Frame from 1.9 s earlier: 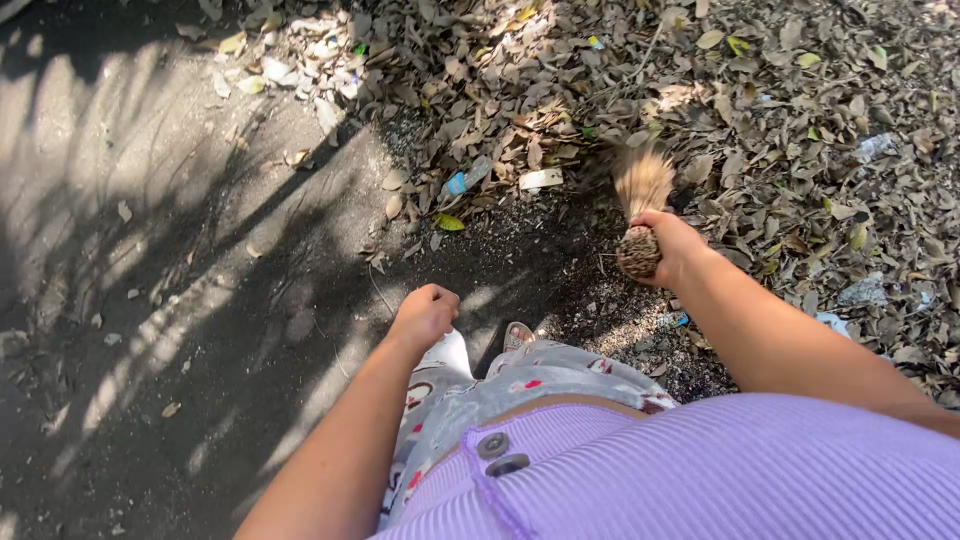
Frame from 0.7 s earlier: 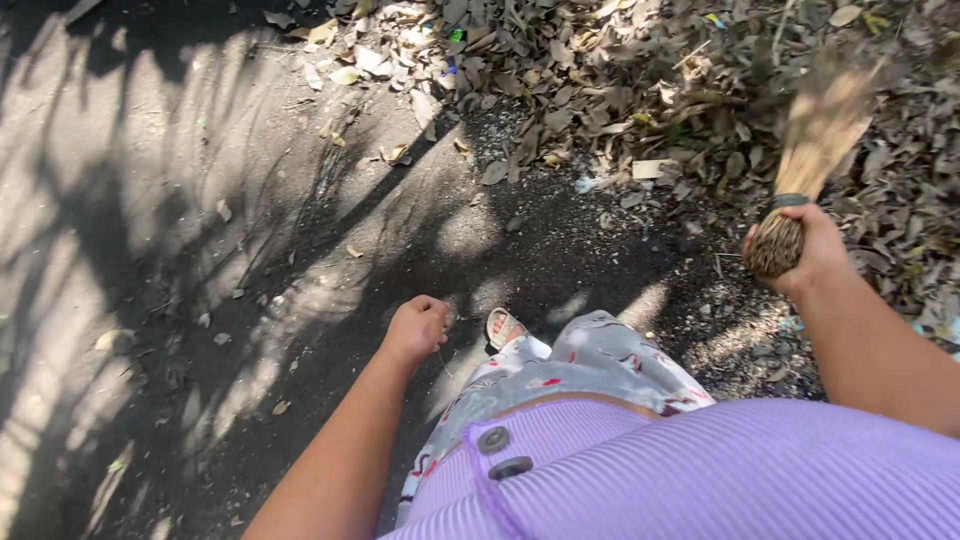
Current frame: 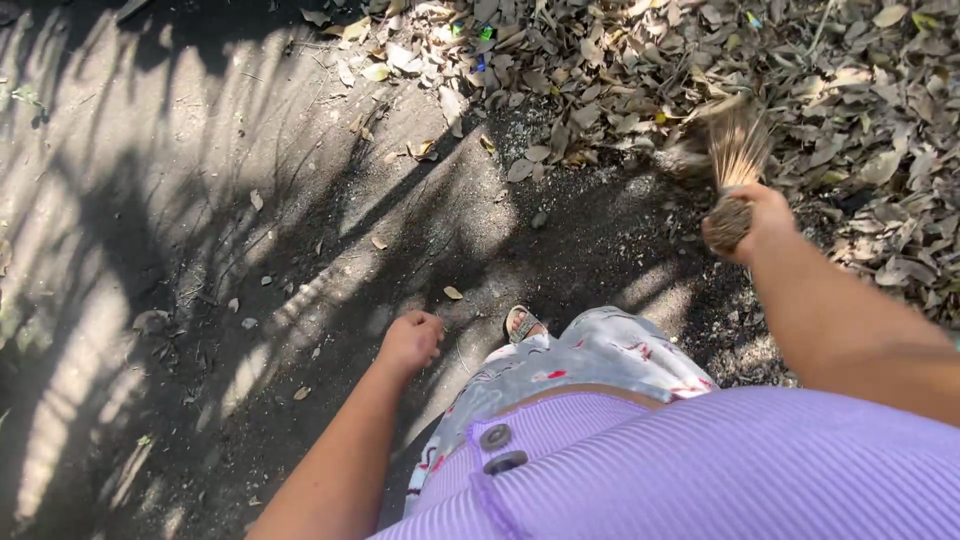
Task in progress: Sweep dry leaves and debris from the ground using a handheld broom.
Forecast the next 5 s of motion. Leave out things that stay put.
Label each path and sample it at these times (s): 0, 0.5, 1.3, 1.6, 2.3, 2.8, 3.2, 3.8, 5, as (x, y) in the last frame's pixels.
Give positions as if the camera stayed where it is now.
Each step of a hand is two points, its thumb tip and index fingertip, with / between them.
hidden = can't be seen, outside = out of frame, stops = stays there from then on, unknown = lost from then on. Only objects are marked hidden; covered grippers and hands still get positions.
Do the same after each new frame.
straw hand broom: (735, 180) (608, 231) (556, 119) (638, 71) (544, 84) (749, 35) (610, 90) outside (422, 2)
left hand: (442, 323)/(443, 330) (502, 295)/(503, 302) (509, 178)/(510, 190) (496, 176)/(499, 186) (427, 130)/(432, 141) (457, 145)/(460, 155) (507, 108)/(509, 120) (468, 104)/(471, 119) (274, 137)/(280, 148)
right hand: (734, 196)/(733, 197) (646, 227)/(634, 246) (589, 122)/(592, 142) (670, 67)/(664, 79) (580, 74)/(576, 99) (755, 57)/(742, 73) (647, 76)/(640, 98) outside (435, 12)/(445, 36)

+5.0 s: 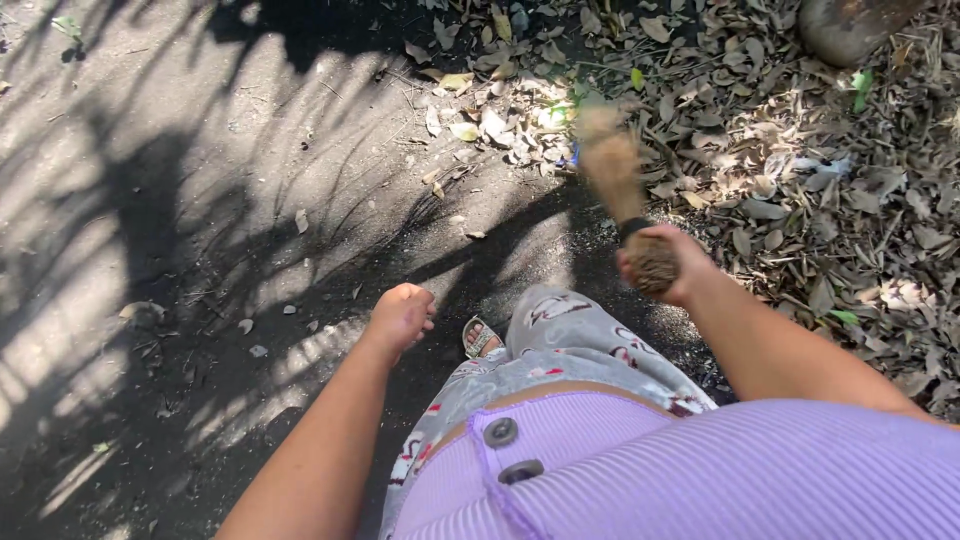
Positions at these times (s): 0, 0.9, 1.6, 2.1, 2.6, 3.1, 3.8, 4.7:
straw hand broom: (627, 207) (747, 105) (585, 169) (680, 46) (359, 153) outside (391, 3) outside
green and blue wrapper: (567, 127) (661, 69) (685, 109) stops
left hand: (430, 295)/(431, 305) (489, 179)/(491, 188) (509, 154)/(510, 163) (485, 135)/(486, 147) (332, 154)/(337, 170) (300, 134)/(307, 146) (315, 37)/(320, 52) outside
right hand: (645, 231)/(634, 241) (784, 109)/(767, 131) (617, 151)/(615, 170) (717, 66)/(699, 86) (367, 146)/(374, 164) (586, 16)/(586, 35) outside/(418, 19) outside

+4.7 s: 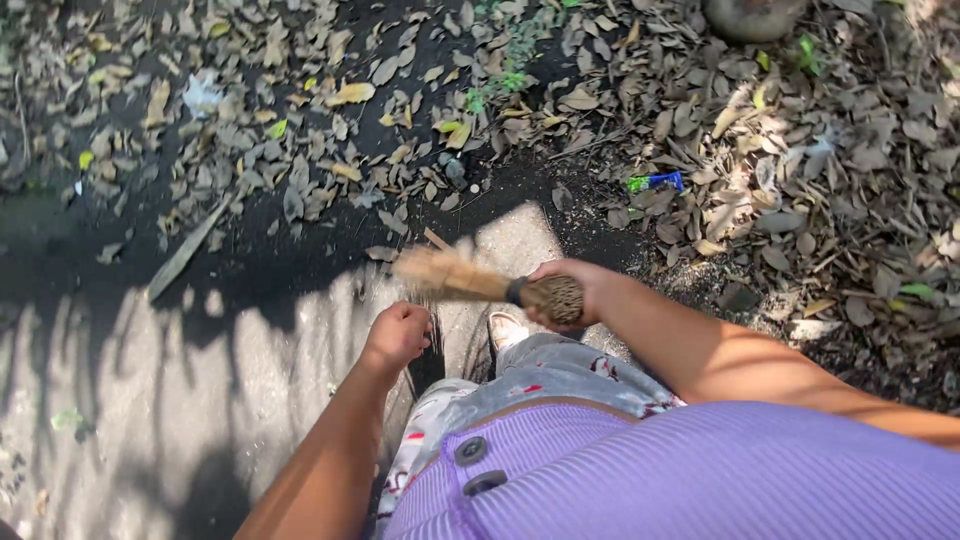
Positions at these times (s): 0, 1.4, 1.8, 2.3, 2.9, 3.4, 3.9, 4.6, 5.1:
straw hand broom: (495, 285) (374, 217) (349, 191) (174, 250) (435, 65) (305, 103) (364, 14) (7, 188) (106, 34)
left hand: (425, 315)/(431, 319) (174, 360)/(182, 372) (173, 336)/(184, 340) (167, 308)/(176, 319) (191, 219)/(201, 230) (188, 197)/(198, 206) (162, 187)/(169, 198) outside outside
right hand: (534, 278)/(529, 299) (407, 215)/(406, 222) (349, 219)/(358, 226) (195, 249)/(209, 260) (441, 83)/(438, 100) (328, 95)/(333, 106) (364, 31)/(366, 45) (31, 174)/(43, 182) (111, 63)/(125, 85)

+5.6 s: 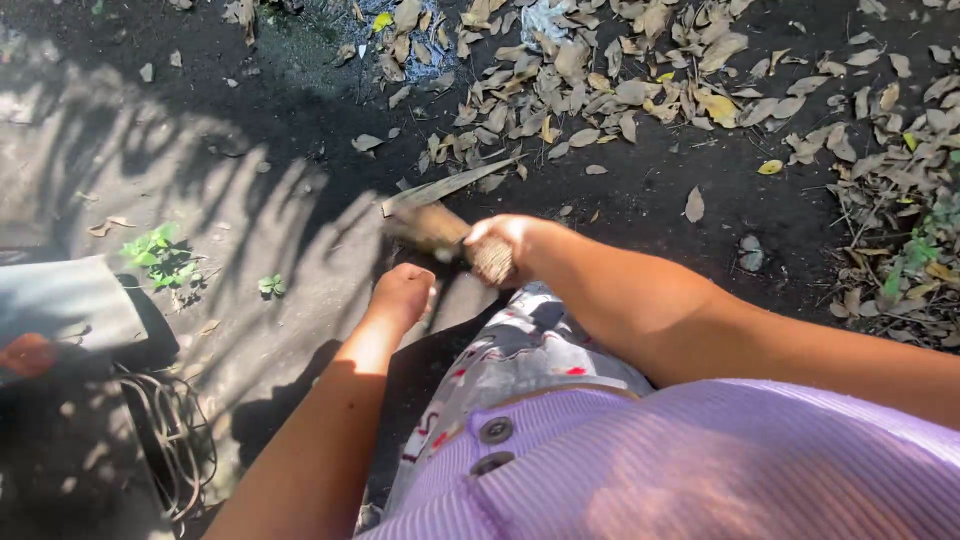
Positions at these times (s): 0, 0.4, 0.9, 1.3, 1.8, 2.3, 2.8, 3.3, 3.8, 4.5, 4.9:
straw hand broom: (450, 239) (757, 186) (618, 262) (818, 193) (775, 213) (450, 102) (400, 82) (327, 15) outside outside outside
left hand: (429, 276)/(433, 283) (454, 228)/(457, 233) (478, 194)/(484, 194) (492, 197)/(486, 193) (575, 129)/(580, 143) (452, 162)/(438, 139) (301, 78)/(309, 84) (294, 106)/(294, 133) (263, 11)/(263, 32) outside outside
right hand: (468, 241)/(474, 254) (770, 208)/(758, 214) (661, 262)/(650, 281) (807, 245)/(797, 250) (784, 219)/(778, 230) (478, 129)/(481, 151) (437, 82)/(434, 96) (361, 28)/(357, 59) outside outside outside

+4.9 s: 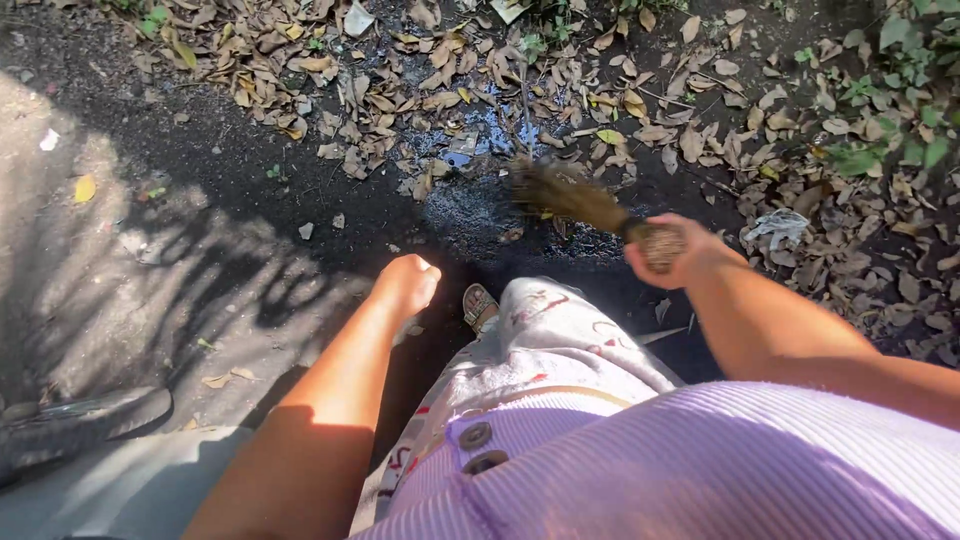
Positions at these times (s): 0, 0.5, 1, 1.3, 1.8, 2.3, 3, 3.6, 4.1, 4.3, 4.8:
straw hand broom: (603, 214) (559, 160) (507, 118) (637, 106) (184, 98) (372, 26) (119, 13) outside outside outside outside
left hand: (435, 275)/(424, 293) (434, 221)/(430, 236) (413, 184)/(410, 193) (382, 155)/(377, 172) (172, 120)/(175, 127) (126, 116)/(133, 130) outside/(117, 1) outside outside outside outside
right hand: (652, 222)/(636, 247) (585, 195)/(575, 214) (551, 103)/(541, 131) (660, 112)/(642, 127) (212, 103)/(221, 126) (394, 37)/(405, 63) (145, 10)/(152, 34) outside outside outside outside

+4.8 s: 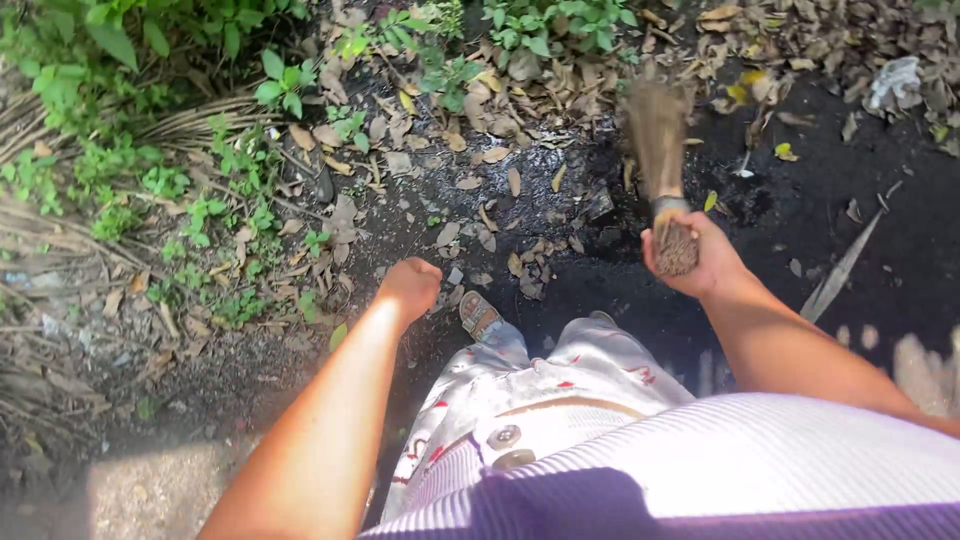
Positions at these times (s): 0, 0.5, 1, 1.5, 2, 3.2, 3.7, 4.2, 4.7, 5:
straw hand broom: (665, 180) (646, 302) (896, 250) (752, 311) outside outside outside outside outside outside
left hand: (433, 278)/(438, 282) (538, 318)/(529, 321) (695, 329)/(684, 344) (720, 268)/(708, 280) (797, 242)/(782, 252) outside outside outside outside outside
right hand: (679, 217)/(657, 221) (701, 301)/(685, 319) (909, 287)/(881, 293) (774, 310)/(765, 326) outside outside outside outside outside outside

